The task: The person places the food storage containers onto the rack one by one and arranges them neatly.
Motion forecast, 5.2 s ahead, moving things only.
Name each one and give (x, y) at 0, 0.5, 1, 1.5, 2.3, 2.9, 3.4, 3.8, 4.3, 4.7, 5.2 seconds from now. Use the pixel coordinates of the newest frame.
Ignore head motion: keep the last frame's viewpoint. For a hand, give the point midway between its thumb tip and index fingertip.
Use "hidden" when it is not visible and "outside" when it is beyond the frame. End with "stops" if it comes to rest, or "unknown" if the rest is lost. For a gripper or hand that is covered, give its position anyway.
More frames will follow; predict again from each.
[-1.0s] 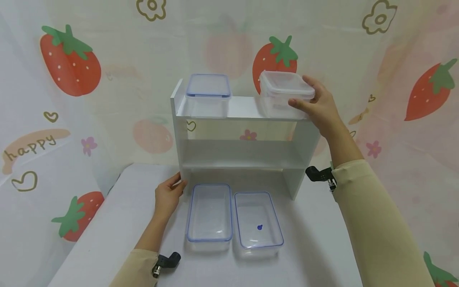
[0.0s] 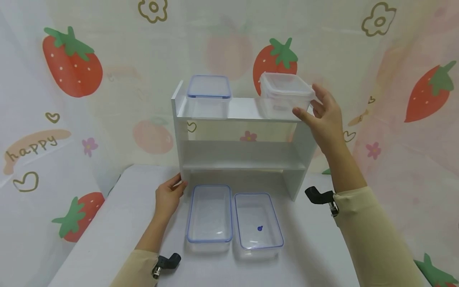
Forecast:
right hand: (296, 100) (302, 109) (300, 128) (293, 153) (284, 176) (276, 190) (272, 200) (269, 208) (264, 214) (263, 218) (260, 227)

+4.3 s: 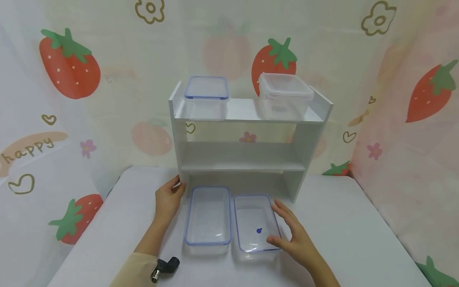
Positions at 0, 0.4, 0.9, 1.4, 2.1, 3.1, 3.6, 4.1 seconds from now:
right hand: (264, 216) (262, 221) (259, 229) (259, 233) (258, 232) (260, 230) (263, 228) (265, 226)

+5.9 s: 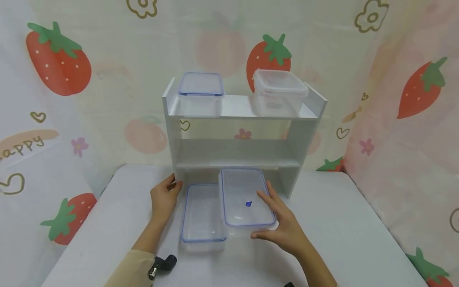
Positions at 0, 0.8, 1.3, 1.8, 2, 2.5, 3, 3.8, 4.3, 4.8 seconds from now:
blue-rimmed clear container with blue valve: (246, 202) (243, 193) (236, 186) (224, 177) (220, 173) hidden hidden (204, 153) (203, 150) (201, 148)
right hand: (251, 209) (246, 201) (241, 195) (231, 186) (226, 182) unknown

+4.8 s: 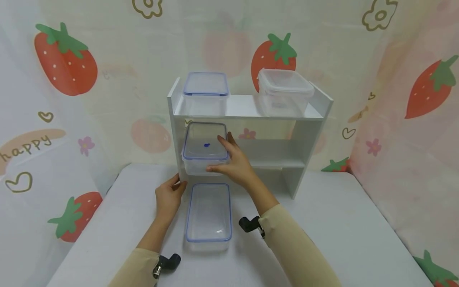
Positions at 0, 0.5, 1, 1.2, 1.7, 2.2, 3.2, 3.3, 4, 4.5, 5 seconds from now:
right hand: (211, 152) (209, 148) (208, 147) (208, 147) (207, 146) (207, 146) (211, 154) (212, 155) (213, 171) (212, 187) (212, 201)

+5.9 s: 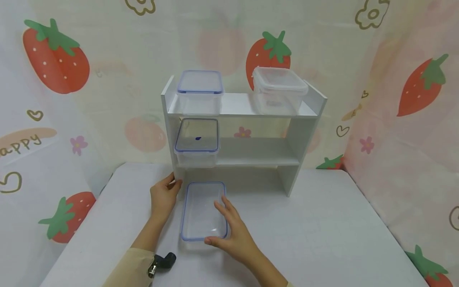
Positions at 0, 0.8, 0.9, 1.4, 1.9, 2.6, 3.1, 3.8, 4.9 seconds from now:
plain blue-rimmed clear rectangular container: (204, 215) (205, 215) (205, 214) (204, 215) (205, 215) (204, 215) (207, 215) (215, 209) (231, 207)
right hand: (209, 215) (210, 221) (209, 222) (208, 223) (209, 222) (210, 222) (212, 222) (220, 216) (237, 214)

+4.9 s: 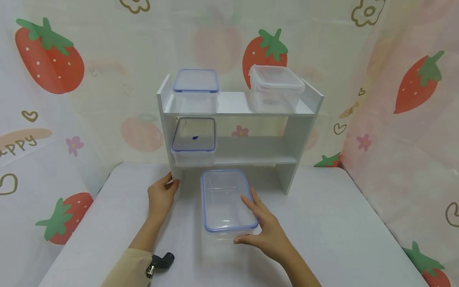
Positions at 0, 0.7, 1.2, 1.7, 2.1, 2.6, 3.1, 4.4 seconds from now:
plain blue-rimmed clear rectangular container: (228, 206) (241, 203) (253, 193) (262, 178) (267, 166) (268, 157) (267, 149) (264, 139)
right hand: (235, 213) (249, 211) (261, 202) (271, 186) (274, 175) (274, 165) (272, 155) (268, 143)

